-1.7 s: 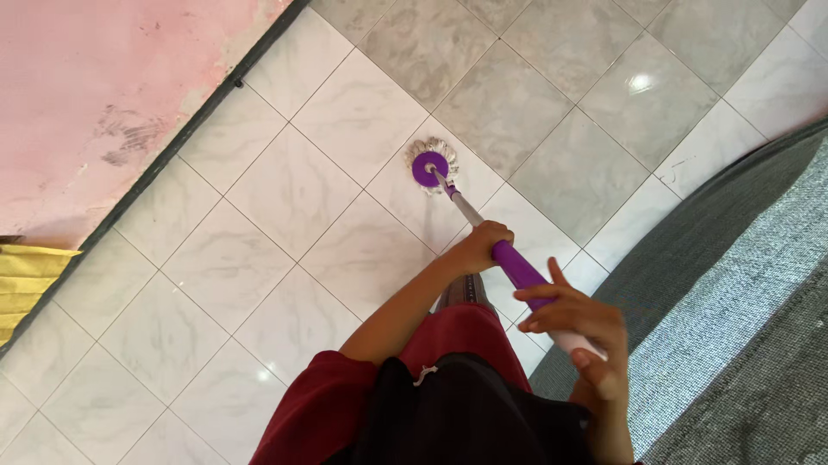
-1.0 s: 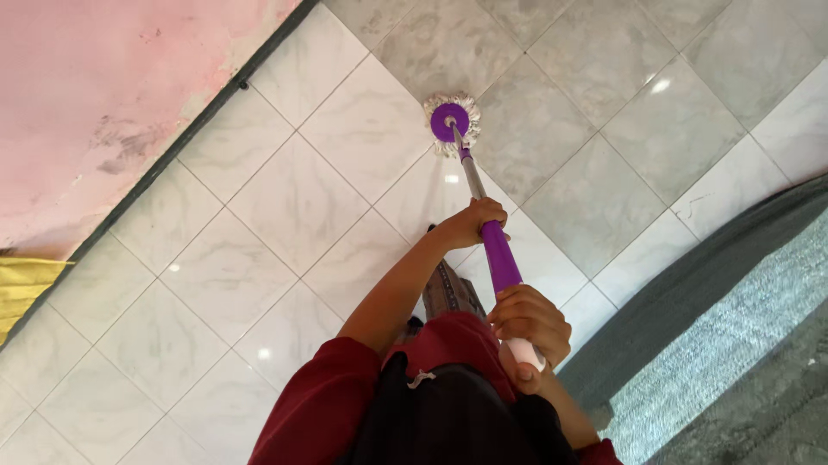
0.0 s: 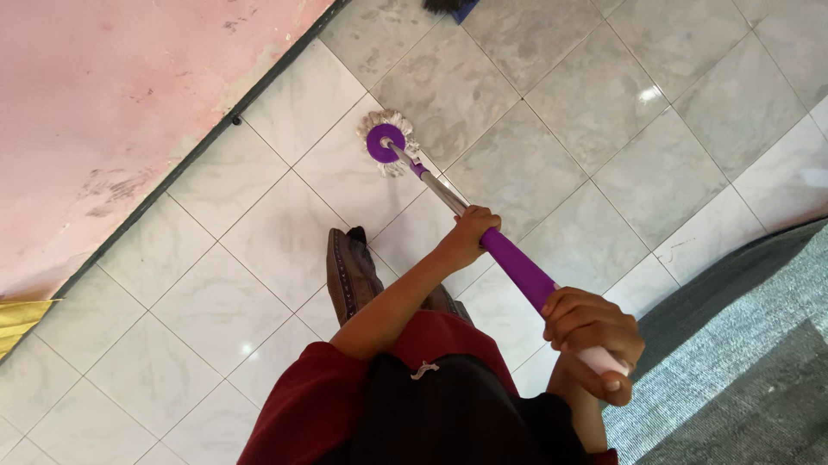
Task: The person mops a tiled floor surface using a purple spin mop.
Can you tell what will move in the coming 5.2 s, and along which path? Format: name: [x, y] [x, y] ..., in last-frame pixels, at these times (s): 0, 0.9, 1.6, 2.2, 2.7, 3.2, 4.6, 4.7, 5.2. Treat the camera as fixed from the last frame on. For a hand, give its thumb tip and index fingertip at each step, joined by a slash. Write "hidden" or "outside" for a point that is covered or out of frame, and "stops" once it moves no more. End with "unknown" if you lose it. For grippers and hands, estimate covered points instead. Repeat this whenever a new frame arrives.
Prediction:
purple spin mop: [457, 205] [341, 79] [324, 246] [311, 94] [304, 91] [271, 239] [293, 117] [293, 134] [263, 325]
left hand: [497, 247]/[492, 235] [382, 147]/[365, 130] [384, 281]/[368, 265] [359, 161]/[347, 147] [344, 167]/[333, 143] [336, 270]/[321, 257] [322, 189]/[326, 168] [323, 203]/[328, 180] [303, 373]/[303, 357]
right hand: [610, 379]/[567, 349] [301, 218]/[309, 204] [315, 421]/[317, 367] [246, 218]/[260, 213] [254, 231]/[262, 219] [267, 410]/[270, 391] [208, 259]/[211, 255] [205, 275]/[210, 272] outside

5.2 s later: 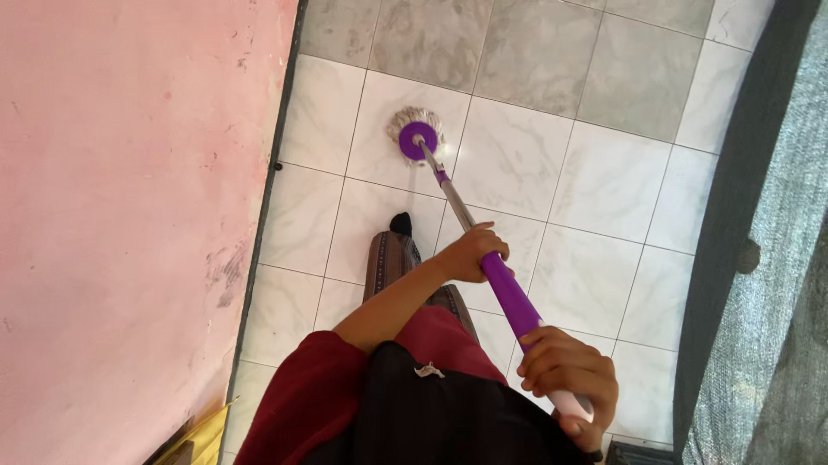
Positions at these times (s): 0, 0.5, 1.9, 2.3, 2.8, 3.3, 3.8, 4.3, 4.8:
purple spin mop: [466, 220] [462, 206] [437, 311] [438, 319] [479, 189] [505, 153] [522, 354] [545, 338] [572, 203]
left hand: [508, 275]/[498, 261] [498, 257]/[485, 245] [455, 357]/[443, 336] [447, 363]/[439, 343] [470, 247]/[462, 230] [479, 208]/[482, 195] [510, 407]/[502, 380] [526, 380]/[516, 363] [525, 237]/[533, 228]
right hand: [568, 420]/[537, 391] [574, 413]/[510, 355] outside outside [430, 303]/[443, 307] [466, 260]/[473, 262] outside outside [520, 301]/[535, 306]

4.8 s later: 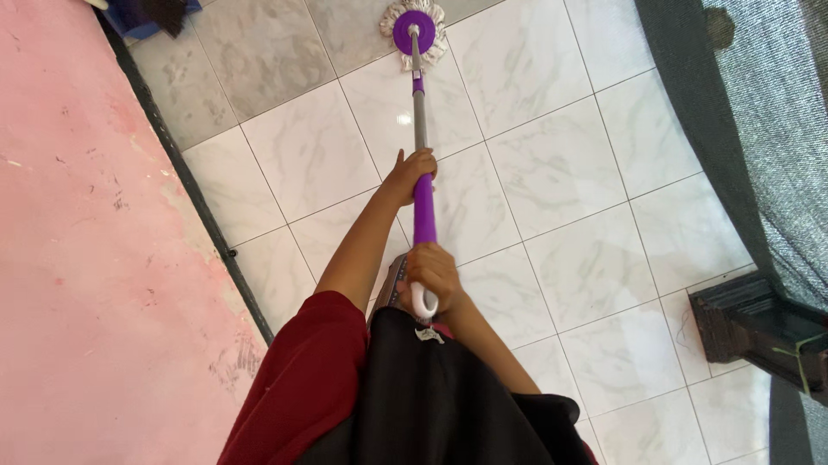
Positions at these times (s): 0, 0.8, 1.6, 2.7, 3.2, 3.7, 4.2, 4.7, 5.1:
purple spin mop: [420, 142] [544, 171] [584, 57] [647, 210] [687, 30] [697, 40] [770, 226] [765, 247] [807, 160]
left hand: [431, 190]/[429, 178] [569, 231]/[563, 225] [573, 123]/[581, 107] [624, 263]/[632, 252] [637, 109]/[645, 95] [654, 107]/[664, 89] [739, 263]/[733, 248] [710, 281]/[722, 272] [734, 215]/[740, 203]
right hand: [398, 279]/[409, 276] [626, 337]/[643, 330] [645, 168]/[656, 168] [799, 460]/[740, 377] [725, 181]/[719, 148] [723, 189]/[726, 159] outside outside outside

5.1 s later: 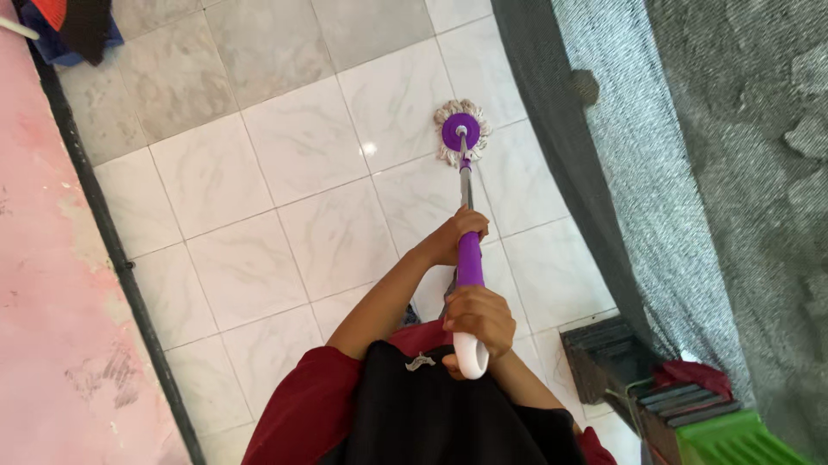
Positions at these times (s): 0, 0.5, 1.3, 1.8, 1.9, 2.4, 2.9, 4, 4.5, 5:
purple spin mop: [467, 201] [511, 93] [517, 318] [502, 351] [506, 343] [522, 267] [532, 222] [545, 391] [586, 329] [561, 405]
left hand: [478, 248]/[476, 238] [505, 149]/[510, 134] [551, 353]/[530, 336] [517, 364]/[517, 357] [522, 361]/[520, 353] [528, 295]/[522, 290] [526, 250]/[528, 244] [531, 400]/[531, 394] [557, 337]/[563, 336] [537, 413]/[538, 400]
right hand: [435, 359]/[449, 325] [491, 200]/[504, 187] outside outside outside [517, 437]/[530, 410] [520, 357]/[533, 346] outside [541, 463]/[556, 458] outside

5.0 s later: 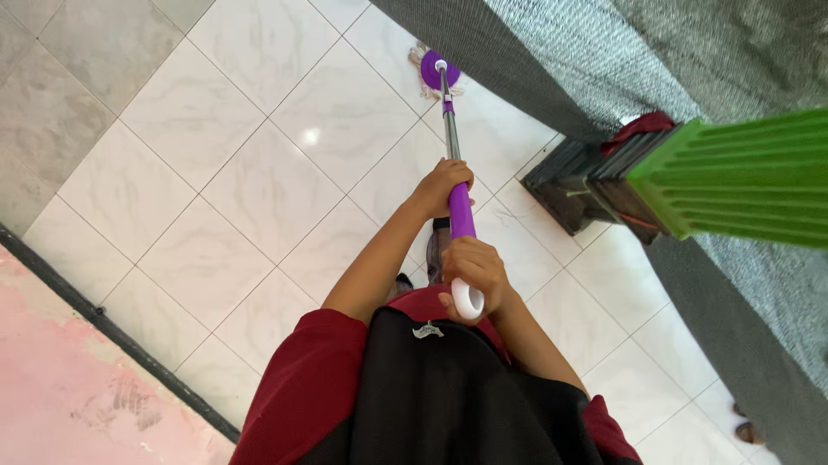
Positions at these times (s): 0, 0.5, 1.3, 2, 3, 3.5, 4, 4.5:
purple spin mop: [454, 154] [472, 285] [536, 184] [556, 287] [444, 320] [409, 188] [429, 255] [396, 367]
left hand: [470, 205]/[462, 190] [495, 322]/[488, 313] [523, 216]/[531, 208] [561, 296]/[565, 287] [489, 314]/[483, 310] [436, 203]/[438, 195] [475, 250]/[472, 240] [462, 339]/[449, 339]
right hand: [440, 291]/[453, 281] [442, 460]/[457, 448] [505, 308]/[520, 297] [603, 460]/[601, 432] outside [437, 309]/[446, 297] [516, 375]/[516, 349] outside

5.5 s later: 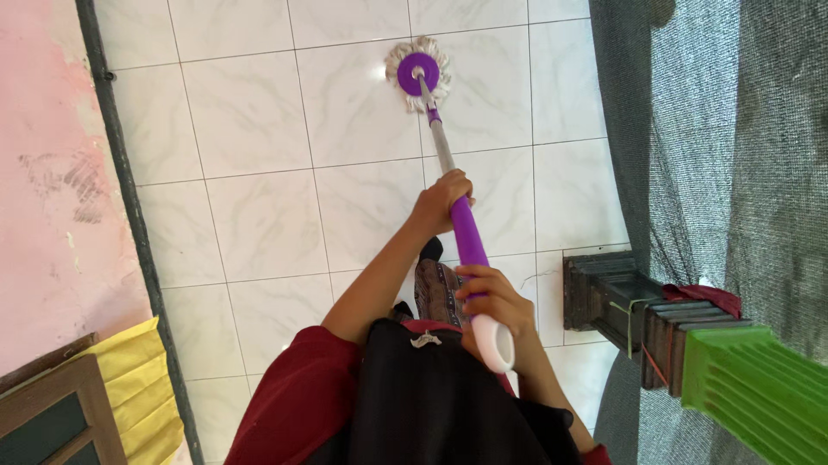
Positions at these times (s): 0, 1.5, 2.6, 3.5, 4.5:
purple spin mop: [448, 164] [460, 258] [443, 155] [326, 25] [352, 185]
left hand: [471, 201]/[463, 199] [490, 296]/[472, 285] [479, 201]/[477, 188] [375, 108]/[358, 81] [406, 231]/[404, 219]
right hand: [463, 321]/[470, 309] [454, 434]/[468, 428] [510, 310]/[519, 287] [321, 164]/[319, 145] [399, 340]/[396, 321]

